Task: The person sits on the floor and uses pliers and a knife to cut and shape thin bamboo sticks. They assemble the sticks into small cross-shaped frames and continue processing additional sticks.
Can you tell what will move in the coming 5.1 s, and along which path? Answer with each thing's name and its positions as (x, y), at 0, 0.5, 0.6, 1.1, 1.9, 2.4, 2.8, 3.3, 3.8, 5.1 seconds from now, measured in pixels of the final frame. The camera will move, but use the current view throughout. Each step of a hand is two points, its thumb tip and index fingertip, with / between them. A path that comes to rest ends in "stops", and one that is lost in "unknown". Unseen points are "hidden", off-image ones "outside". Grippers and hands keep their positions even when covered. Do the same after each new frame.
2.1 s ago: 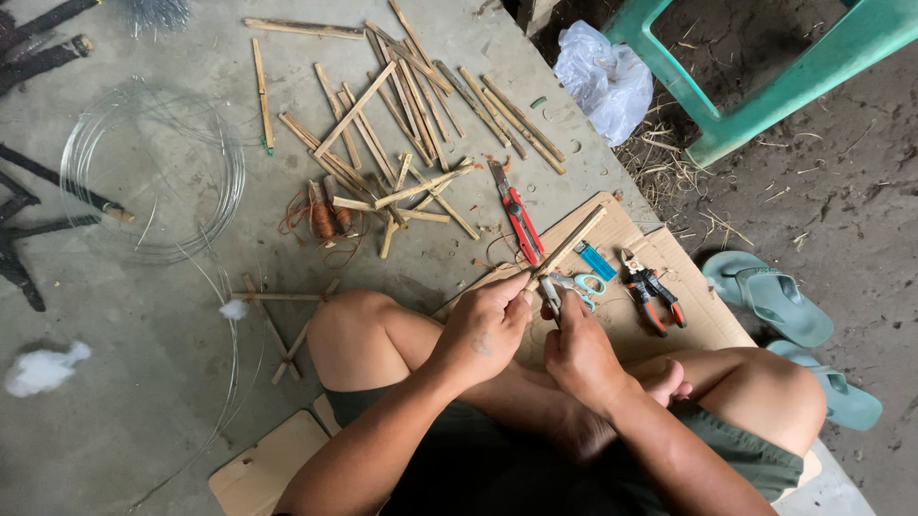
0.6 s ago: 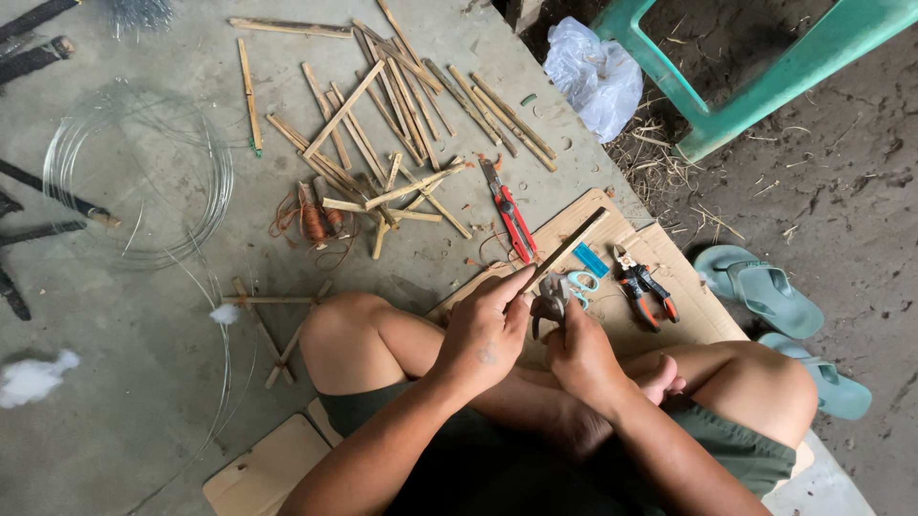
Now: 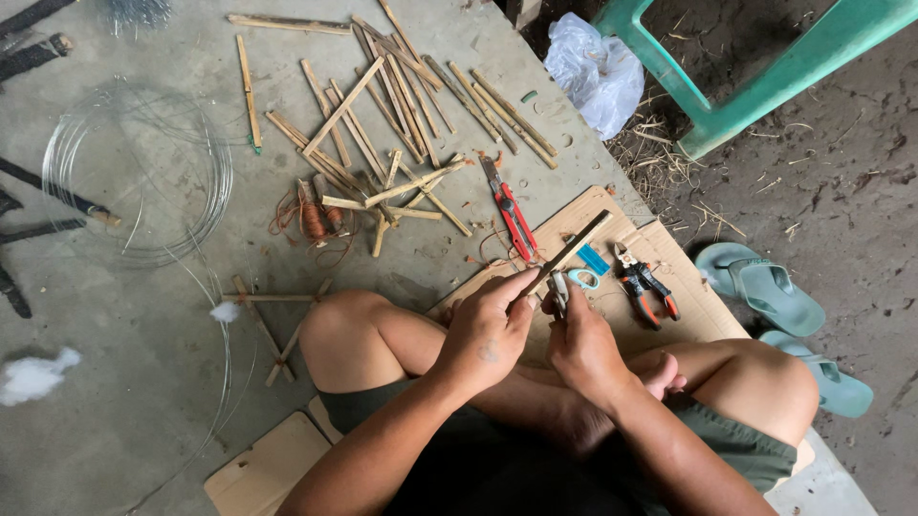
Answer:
grey metal pliers: (558, 297) (561, 298) (561, 298) (553, 294) (536, 305) (526, 313) stops
bamboo stick: (565, 251) (570, 252) (569, 252) (559, 250) (502, 206) (557, 158) (511, 88) (498, 63) stops
bamboo stick: hidden hidden hidden hidden hidden hidden hidden (499, 110) (467, 156) (458, 211)
bamboo cross frame: (383, 208) (383, 208) (383, 208) (383, 208) (383, 208) (383, 208) (383, 208) (383, 208) (387, 210) (476, 211)
left hand: (532, 298)/(535, 270) (536, 298)/(538, 270) (536, 298)/(539, 270) (529, 296)/(533, 269) (494, 234)/(506, 247) (497, 230)/(507, 231) (477, 246)/(481, 249) (448, 229)/(449, 228) (438, 227)/(440, 227) (479, 241)/(472, 212)
right hand: (562, 325)/(564, 274) (566, 326)/(558, 286) (564, 324)/(556, 293) (556, 316)/(550, 291) (522, 321)/(528, 299) (571, 227)/(569, 227) (544, 142)/(555, 120) (502, 137)/(506, 108) (489, 163)/(483, 158) (490, 247)/(494, 237)

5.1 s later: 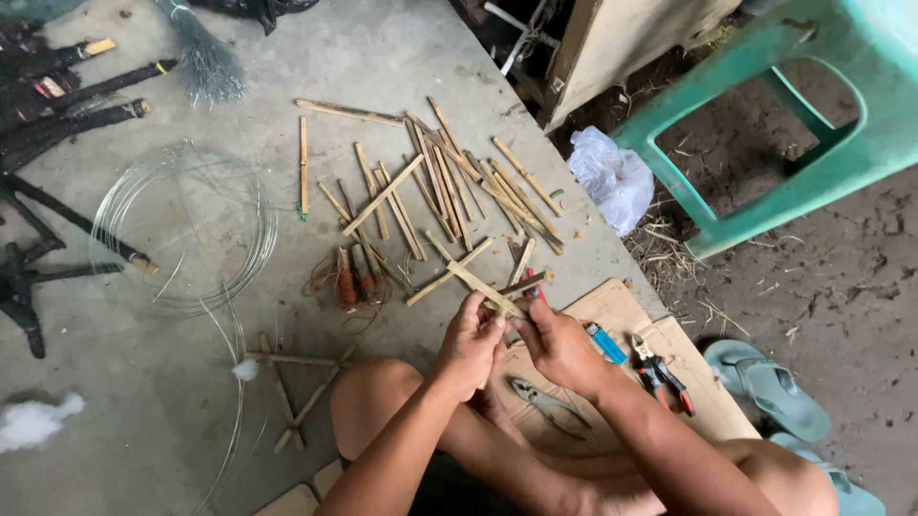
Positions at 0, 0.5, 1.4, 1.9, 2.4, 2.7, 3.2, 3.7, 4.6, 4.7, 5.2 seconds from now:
bamboo stick: (486, 288) (509, 293) (511, 256) (516, 247) (503, 272) (503, 289) (481, 283) (507, 280) (485, 268) (488, 269) (501, 340)
bamboo cross frame: (512, 291) (543, 308) (514, 291) (546, 288) (558, 312) (560, 319) (530, 315) (535, 331) (505, 312) (504, 315) (519, 366)
left hand: (504, 318)/(497, 290) (524, 322)/(527, 281) (491, 304)/(517, 283) (509, 301)/(510, 296) (531, 313)/(526, 309) (536, 323)/(527, 327) (501, 324)/(505, 323) (524, 333)/(523, 333) (486, 312)/(518, 296) (487, 313)/(513, 305) (501, 354)/(497, 331)
right hand: (517, 325)/(520, 315) (535, 331)/(535, 313) (580, 303)/(574, 275) (571, 317)/(565, 289) (547, 318)/(555, 308) (549, 323)/(559, 318) (553, 328)/(550, 317) (537, 344)/(528, 332) (514, 336)/(520, 326) (516, 337)/(518, 324) (548, 389)/(533, 368)

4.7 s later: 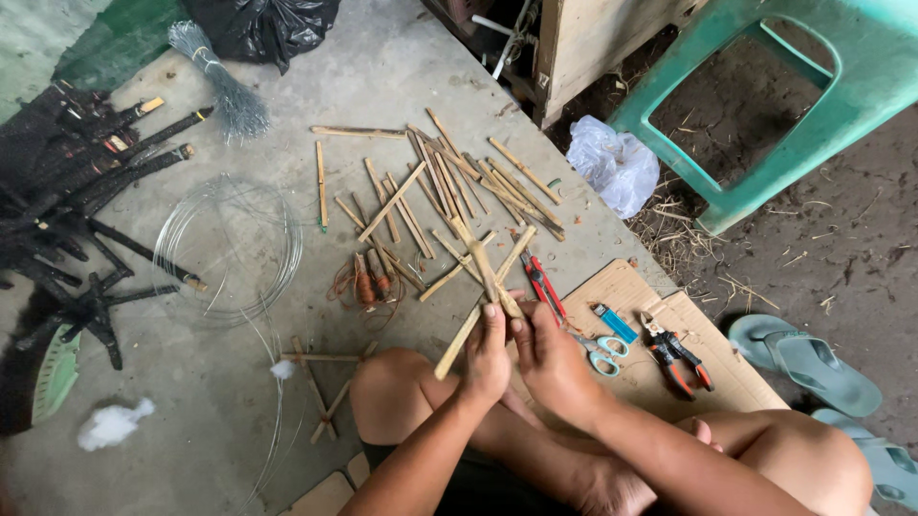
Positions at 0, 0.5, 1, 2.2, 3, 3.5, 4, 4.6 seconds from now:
bamboo stick: (485, 268) (496, 329) (509, 326) (514, 310) (518, 304) (538, 304) (527, 282) (545, 311)
bamboo cross frame: (486, 300) (489, 337) (510, 340) (529, 313) (538, 323) (550, 318) (548, 304) (561, 322)
left hand: (487, 309)/(514, 303) (492, 340)/(491, 321) (511, 349)/(526, 332) (515, 332)/(511, 333) (519, 335)/(512, 330) (533, 333)/(525, 331) (535, 324)/(528, 329) (543, 337)/(540, 332)
right hand: (513, 328)/(515, 318) (545, 376)/(529, 356) (546, 361)/(541, 349) (561, 329)/(559, 319) (552, 339)/(546, 334) (565, 327)/(564, 319) (564, 318)/(564, 306) (583, 334)/(584, 331)

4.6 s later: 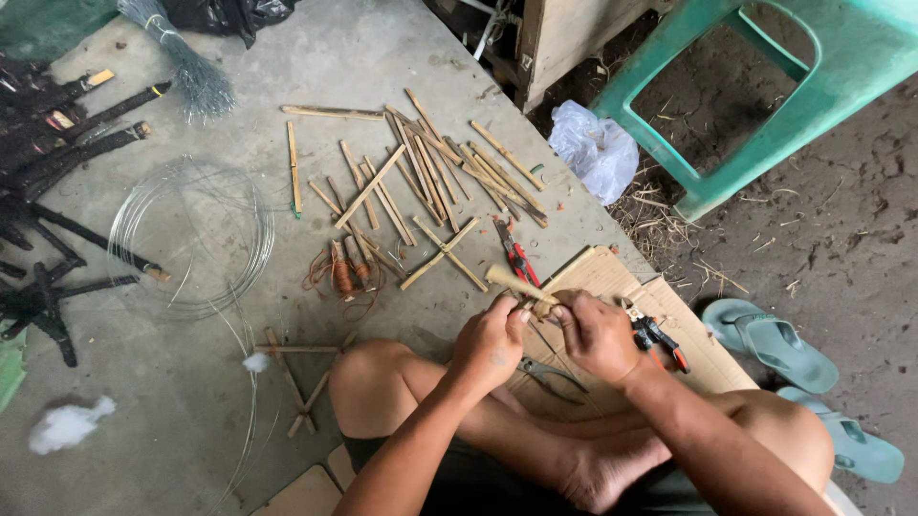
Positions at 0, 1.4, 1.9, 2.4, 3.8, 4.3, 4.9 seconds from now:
bamboo stick: (525, 288) (480, 231) (513, 174) stops
bamboo cross frame: (539, 298) (633, 296) (634, 308) (554, 285) (578, 262) (558, 263) (531, 295)
bamboo stick: hidden hidden hidden (565, 268) (526, 256) stops
left hand: (522, 314)/(519, 308) (491, 251)/(493, 249) (468, 169)/(467, 184) (548, 311)/(541, 296) (518, 302)/(522, 279) (513, 303)/(510, 285) (506, 302)/(505, 281)
right hand: (561, 310)/(563, 306) (635, 297)/(624, 304) (633, 303)/(627, 312) (573, 292)/(558, 299) (589, 286)/(578, 263) (572, 284)/(556, 273) (537, 301)/(532, 297)

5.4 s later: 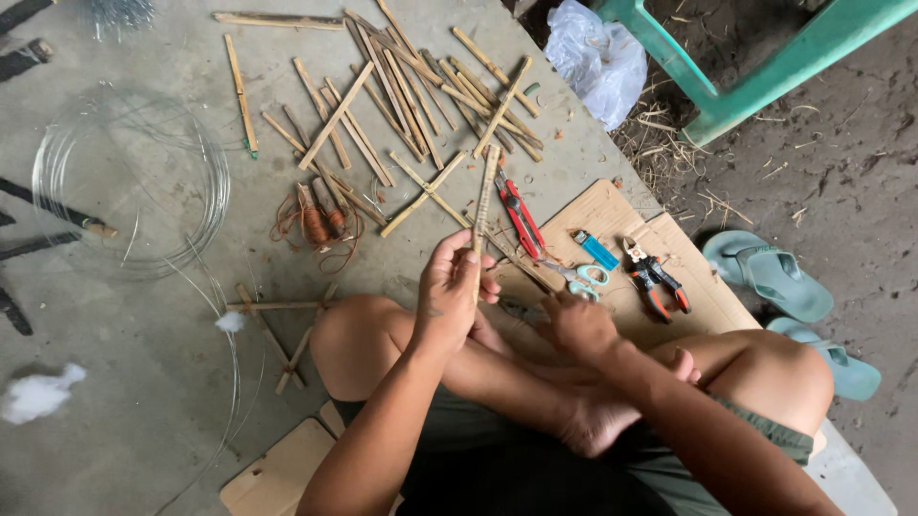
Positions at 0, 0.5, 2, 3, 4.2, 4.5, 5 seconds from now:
orange and black cutting pliers: (653, 278) (653, 278) (590, 230) (598, 206) (582, 207) (572, 208) (579, 183)
bamboo stick: (483, 208) (494, 233) (563, 235) (567, 225) (562, 228) (567, 224) (562, 217)
left hand: (475, 255)/(478, 235) (493, 268)/(493, 255) (554, 260)/(564, 251) (555, 256)/(563, 252) (559, 242)/(566, 253) stops
right hand: (541, 319)/(546, 300) (585, 306)/(592, 288) (594, 275)/(604, 245) (588, 269)/(610, 226) (585, 272)/(604, 224) (589, 265)/(608, 219) (588, 270)/(601, 226)

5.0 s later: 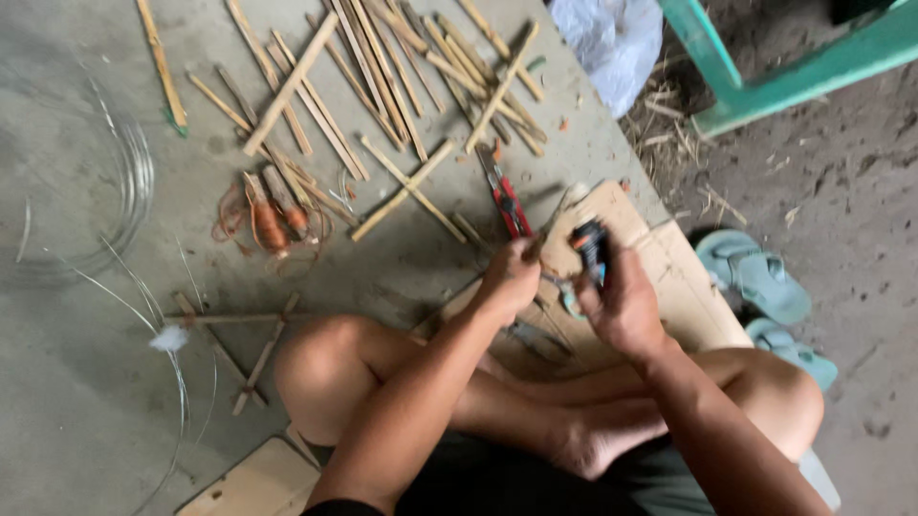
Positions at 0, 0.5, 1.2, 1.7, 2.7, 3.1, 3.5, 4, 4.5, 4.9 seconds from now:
grey metal pliers: (534, 340) (534, 340) (523, 320) (555, 347) (572, 317) (574, 249) (687, 314) (552, 303) (569, 312) (604, 290)
orange and black cutting pliers: (590, 244) (653, 290) (627, 285) stops
bamboo stick: (548, 222) (548, 221) (499, 185) (557, 206) (594, 206) (566, 164) outside (494, 187) (533, 126) (621, 55)
left hand: (542, 252)/(548, 257) (530, 242)/(559, 227) (485, 235)/(498, 231) (506, 250)/(510, 240) (522, 234)/(519, 214) (509, 200)/(503, 193) (312, 93)/(316, 94) (509, 234)/(503, 243) (544, 180)/(537, 190) (626, 111)/(616, 107)
right hand: (574, 290)/(592, 241) (638, 312)/(672, 290) (537, 335)/(539, 313) (543, 360)/(514, 313) (561, 331)/(515, 290) (530, 261)/(513, 235) (620, 319)/(583, 293) (538, 314)/(521, 293) (545, 325)/(529, 294) (561, 311)/(547, 275)

